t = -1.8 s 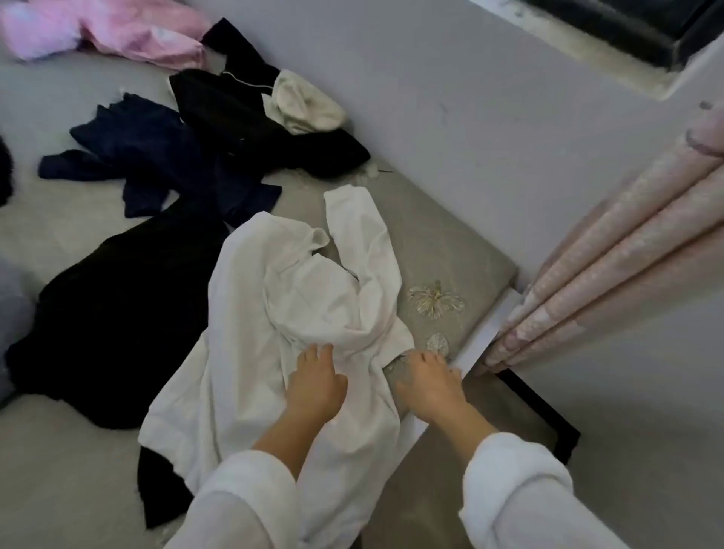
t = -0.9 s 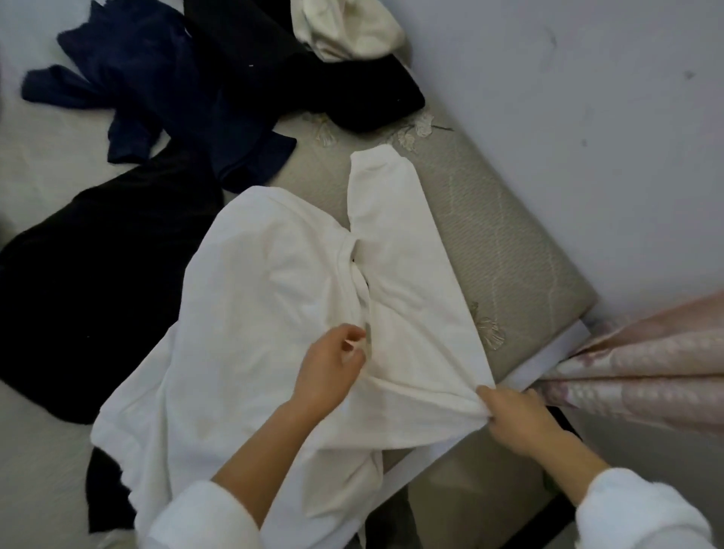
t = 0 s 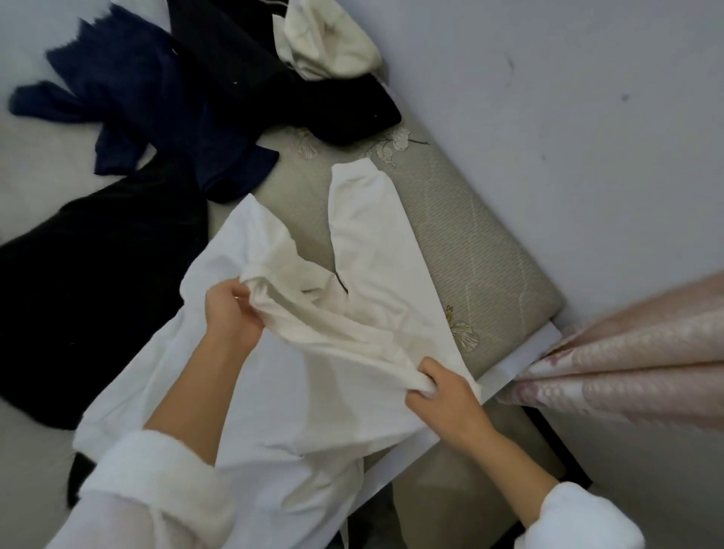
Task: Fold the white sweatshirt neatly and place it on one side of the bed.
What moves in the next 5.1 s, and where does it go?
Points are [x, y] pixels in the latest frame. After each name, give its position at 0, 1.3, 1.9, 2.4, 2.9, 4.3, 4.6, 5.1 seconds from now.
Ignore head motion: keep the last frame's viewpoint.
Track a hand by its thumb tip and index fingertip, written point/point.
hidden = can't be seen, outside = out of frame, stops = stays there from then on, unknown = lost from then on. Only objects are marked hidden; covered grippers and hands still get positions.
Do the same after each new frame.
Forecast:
white sweatshirt: [303, 368] hidden outside hidden [265, 322] [266, 305] [266, 305] [227, 328]

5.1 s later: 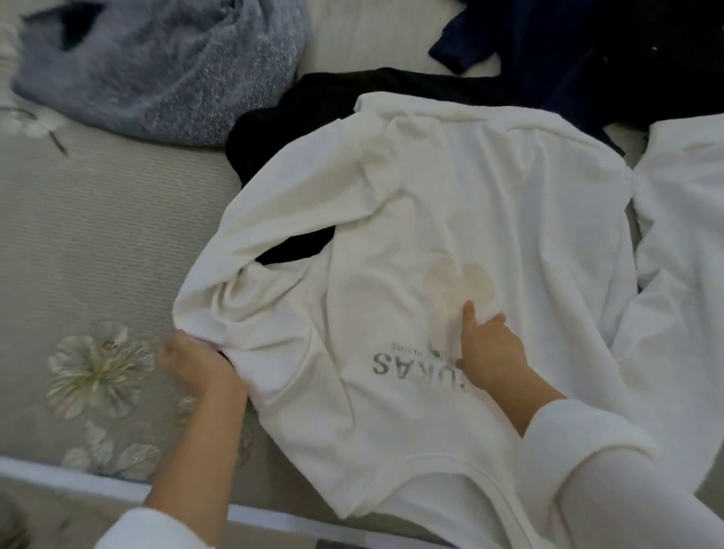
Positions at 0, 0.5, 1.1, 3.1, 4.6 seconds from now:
white sweatshirt: [458, 300] [448, 312] [455, 289] [459, 222] [494, 308]
left hand: [186, 339]/[190, 338] [179, 368]/[169, 352] [360, 219]/[344, 184] [330, 61]/[315, 48] [586, 435]/[580, 422]
right hand: [465, 347]/[471, 295] [466, 352]/[472, 297] [528, 274]/[524, 261] [607, 144]/[637, 123] [714, 341]/outside

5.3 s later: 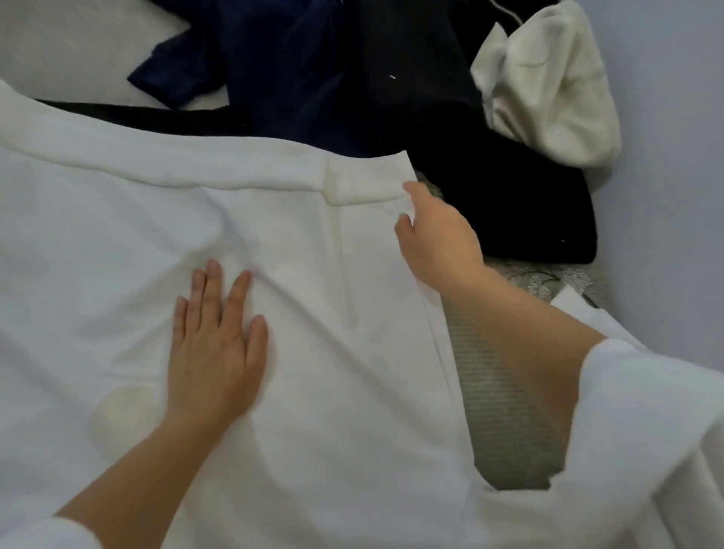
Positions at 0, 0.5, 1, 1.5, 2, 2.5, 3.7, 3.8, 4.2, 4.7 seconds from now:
white sweatshirt: [192, 385] [173, 365] [171, 385] [237, 418] [271, 463] hidden [225, 403] [218, 404] [218, 401] [212, 413]
left hand: [258, 319]/[241, 273] [258, 316]/[229, 265] [269, 317]/[244, 270] [369, 483]/[354, 418] outside/[445, 512] outside [181, 257]/[161, 274] [146, 220]/[142, 226] [96, 268]/[71, 257] [212, 367]/[213, 312]
right hand: [405, 210]/[408, 178] [457, 130]/[459, 155] [433, 186]/[451, 156] [571, 405]/[575, 370] [642, 480]/[641, 478] outside [310, 461]/[341, 375] [306, 469]/[329, 380] [317, 439]/[328, 374] [273, 518]/[270, 452]

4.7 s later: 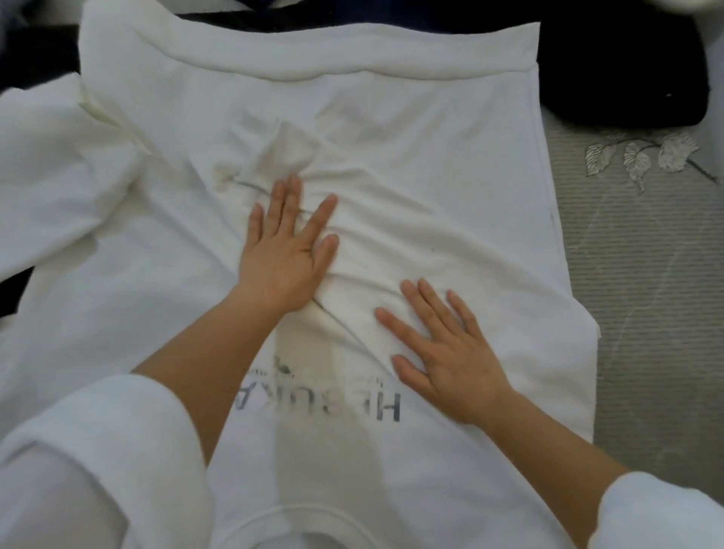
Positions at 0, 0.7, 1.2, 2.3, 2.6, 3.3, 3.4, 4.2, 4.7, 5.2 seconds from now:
white sweatshirt: [328, 283] [332, 300] [259, 309] [268, 314] [288, 311] [307, 328] [307, 328] [302, 364] outside [338, 526]
left hand: [330, 235]/[324, 191] outside outside [112, 482]/[137, 400] [140, 447]/[135, 378] [180, 473]/[152, 404] outside/[176, 450] outside outside [99, 507]/[111, 502]
right hand: [396, 350]/[385, 305] [83, 516]/[94, 429] [43, 427]/[49, 384] [423, 242]/[469, 254] [419, 229]/[434, 229] [373, 389]/[375, 331] [391, 469]/[384, 400] outside/[454, 540] outside [595, 531]/outside

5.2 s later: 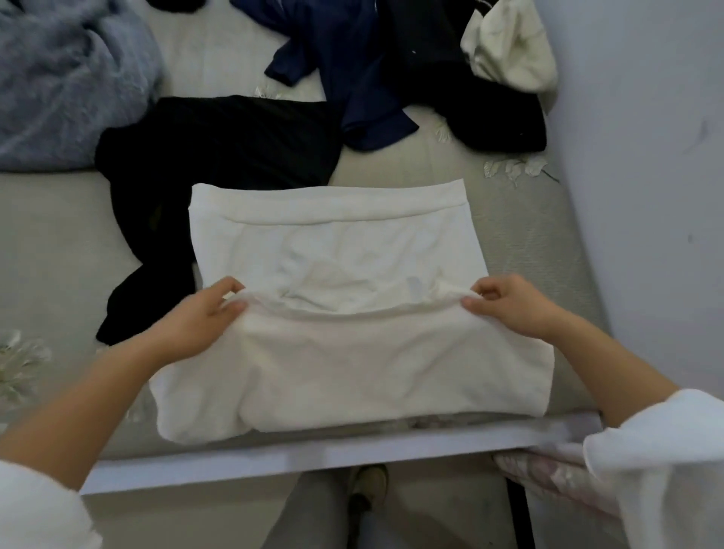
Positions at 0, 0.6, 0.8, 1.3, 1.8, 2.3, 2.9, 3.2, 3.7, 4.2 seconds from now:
white sweatshirt: [351, 317] [339, 268] [340, 267] [345, 268] [346, 267] [343, 261] [255, 242] [242, 260] [245, 264] [257, 278]
left hand: [246, 299]/[248, 301] [267, 205]/[255, 183] [275, 288]/[261, 268] [228, 333]/[239, 343] [217, 346]/[180, 358] [384, 324]/[364, 294] [180, 279]/[225, 276] [204, 306]/[209, 298] [183, 309]/[186, 296] [208, 353]/[203, 359]
right hand: [460, 301]/[470, 313] [424, 202]/[434, 192] [452, 267]/[475, 251] [471, 315]/[487, 343] [487, 317]/[486, 314] [482, 296]/[480, 286] [198, 312]/[197, 293] [269, 315]/[261, 309] [329, 354]/[313, 310] [325, 307]/[338, 308]

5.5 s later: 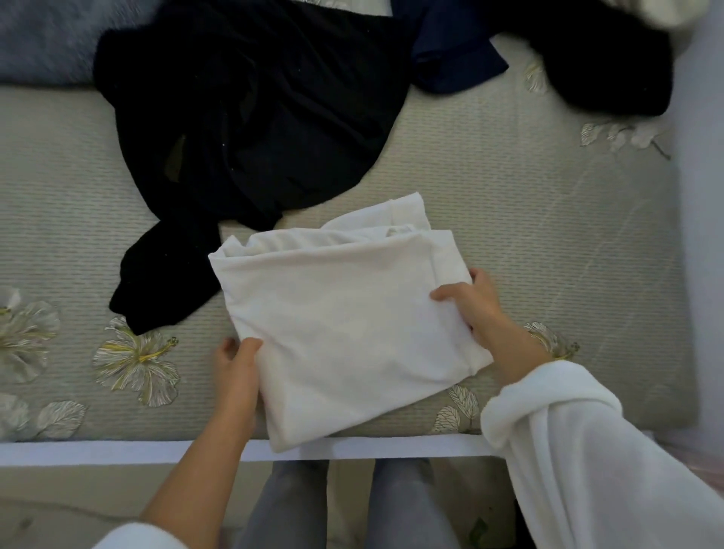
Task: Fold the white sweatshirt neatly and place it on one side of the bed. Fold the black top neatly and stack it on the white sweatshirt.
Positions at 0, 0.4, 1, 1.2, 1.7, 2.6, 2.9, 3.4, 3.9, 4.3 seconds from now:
white sweatshirt: [351, 323] [375, 311] [560, 303] [573, 295] [558, 301] [625, 314] stops
black top: [249, 119] [249, 119] [249, 119] [249, 119] [249, 119] [249, 119] [249, 119] [252, 122] [240, 159] [145, 155]
left hand: [260, 342]/[255, 330] [312, 314]/[312, 302] [691, 237]/[697, 229] [708, 213]/[720, 188] [602, 394]/[611, 347] [288, 326]/[283, 295] [170, 293]/[162, 262] [168, 198]/[164, 181] [25, 260]/[16, 268] unknown
right hand: [431, 293]/[453, 279] [487, 325]/[490, 310] [704, 406]/[692, 396] [685, 386]/[681, 383] [681, 401]/[687, 405] [368, 312]/[380, 287] [263, 272]/[280, 245] [248, 209]/[246, 156] [325, 247]/[319, 261] unknown

